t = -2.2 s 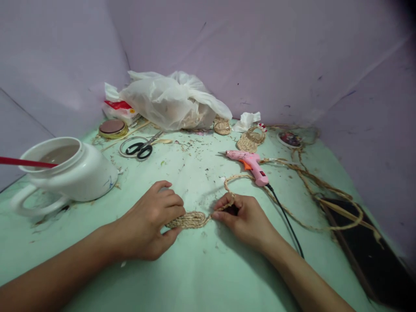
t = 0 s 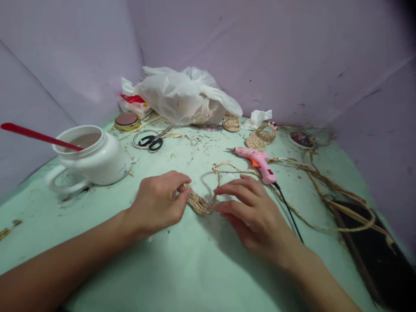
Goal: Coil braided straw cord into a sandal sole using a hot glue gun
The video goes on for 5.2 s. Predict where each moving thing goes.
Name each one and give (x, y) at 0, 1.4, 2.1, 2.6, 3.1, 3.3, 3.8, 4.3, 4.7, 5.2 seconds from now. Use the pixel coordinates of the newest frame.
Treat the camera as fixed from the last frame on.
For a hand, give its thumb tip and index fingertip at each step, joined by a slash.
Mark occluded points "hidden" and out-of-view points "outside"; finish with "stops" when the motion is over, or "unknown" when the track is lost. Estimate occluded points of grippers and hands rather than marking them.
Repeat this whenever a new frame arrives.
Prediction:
braided straw cord: (218, 176) (225, 188) (224, 185) (223, 184) (219, 180) (218, 179) (217, 183) (225, 188) (221, 188) (247, 174)
left hand: (187, 189)/(192, 185) (197, 213)/(193, 201) (194, 215)/(193, 203) (197, 224)/(193, 203) (195, 201)/(194, 206) (196, 207)/(194, 203) (190, 201)/(196, 205) (187, 189)/(178, 199) (184, 175)/(170, 190) (203, 246)/(205, 218)
right hand: (229, 209)/(215, 209) (207, 221)/(207, 226) (203, 213)/(206, 219) (206, 214)/(203, 218) (213, 212)/(204, 213) (208, 209)/(204, 213) (204, 210)/(202, 213) (205, 220)/(204, 218) (228, 195)/(223, 191) (206, 202)/(198, 186)

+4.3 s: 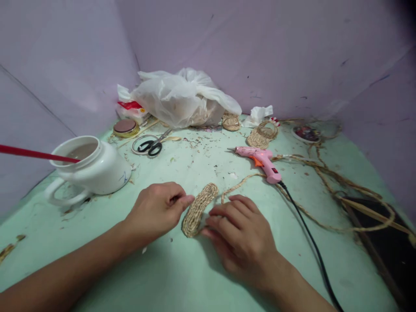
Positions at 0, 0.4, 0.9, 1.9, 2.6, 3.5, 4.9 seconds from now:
coiled straw sandal sole: (199, 209) (198, 209) (199, 200) (197, 207) (193, 225) (197, 217) (195, 196)
braided straw cord: (229, 190) (224, 196) (206, 165) stops
left hand: (189, 194)/(179, 205) (185, 180)/(171, 196) (208, 255)/(209, 223) (194, 240)/(200, 249) (184, 194)/(187, 196) (198, 221)/(203, 261) (189, 204)/(180, 201)
right hand: (209, 227)/(207, 225) (231, 199)/(226, 195) (209, 207)/(200, 190) (211, 197)/(201, 195) (226, 185)/(218, 181) (199, 248)/(201, 279) (255, 171)/(248, 164)

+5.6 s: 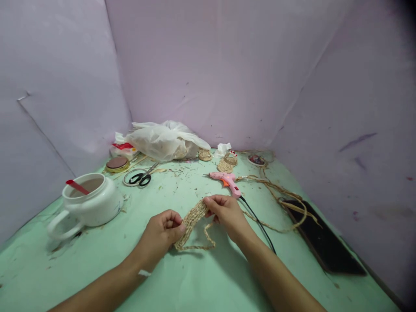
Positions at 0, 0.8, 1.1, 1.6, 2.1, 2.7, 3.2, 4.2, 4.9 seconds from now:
coiled straw sandal sole: (191, 221) (196, 228) (198, 228) (178, 204) (154, 185) (166, 191) stops
pink hot glue gun: (227, 180) (227, 180) (227, 180) (227, 180) (220, 189) (207, 207) (208, 211) stops
left hand: (192, 225)/(181, 226) (200, 242)/(183, 250) (201, 247)/(185, 255) (182, 213)/(173, 223) (158, 198)/(157, 200) (170, 200)/(166, 206) stops
right hand: (203, 196)/(201, 205) (199, 200)/(201, 209) (200, 199)/(202, 210) (224, 180)/(225, 177) unknown

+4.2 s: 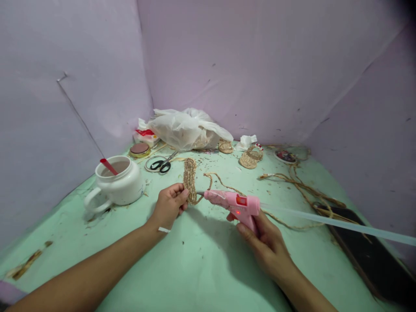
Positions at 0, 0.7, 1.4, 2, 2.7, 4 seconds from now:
coiled straw sandal sole: (190, 180) (188, 179) (188, 178) (193, 183) (193, 183) (196, 190)
left hand: (193, 190)/(189, 196) (192, 189)/(188, 195) (191, 189)/(187, 194) (194, 192)/(191, 198) (195, 192)/(191, 199) (197, 195)/(192, 204)
right hand: (238, 224)/(231, 213) (237, 225)/(232, 221) (237, 226)/(231, 217) (240, 223)/(236, 224) (240, 224)/(236, 224) (243, 222)/(237, 218)

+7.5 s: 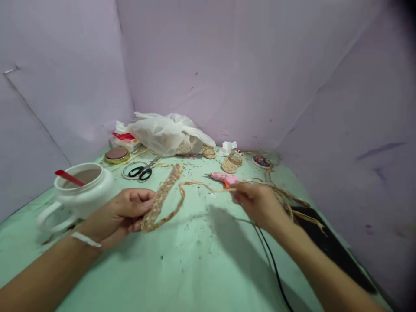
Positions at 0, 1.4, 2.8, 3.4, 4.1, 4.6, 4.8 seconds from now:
coiled straw sandal sole: (161, 198) (188, 222) (189, 220) (190, 221) (191, 223) stops
braided straw cord: (211, 189) (243, 231) (245, 227) (246, 226) (254, 230) stops
left hand: (157, 205)/(156, 206) (182, 228)/(181, 227) (184, 237)/(178, 233) (180, 235)/(176, 233) stops
right hand: (239, 193)/(228, 194) (194, 239)/(198, 248) (195, 231)/(199, 235) (195, 225)/(200, 231) (203, 237)/(205, 239) (204, 232)/(206, 239) (204, 231)/(207, 239)

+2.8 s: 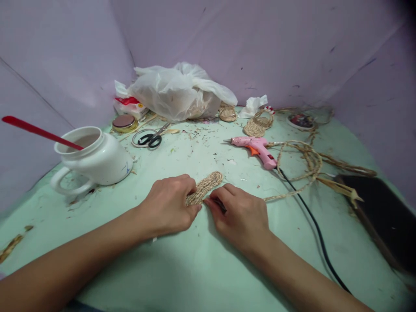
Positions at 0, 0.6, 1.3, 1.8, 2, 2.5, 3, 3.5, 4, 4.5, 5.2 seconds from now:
braided straw cord: (276, 198) (277, 197) (291, 202) (289, 203) (289, 200) (290, 200) (288, 197) (281, 197) (282, 198) (303, 193) (299, 195)
left hand: (198, 204)/(192, 200) (194, 202)/(189, 200) (193, 199)/(191, 197) (193, 199)/(191, 198) (193, 200)/(190, 199) (194, 198)/(192, 198) (195, 199)/(190, 200) (200, 198)/(195, 194) (200, 198)/(197, 197) (200, 197)/(200, 194) (201, 197)/(200, 194)
right hand: (210, 199)/(215, 203) (210, 193)/(216, 199) (219, 205)/(222, 207) (221, 201)/(223, 207) (221, 199)/(224, 207) (223, 197)/(225, 204) (218, 195)/(227, 193) (218, 199)/(218, 189) (218, 198)/(218, 190) (234, 199)/(231, 201) (224, 199)/(233, 204)

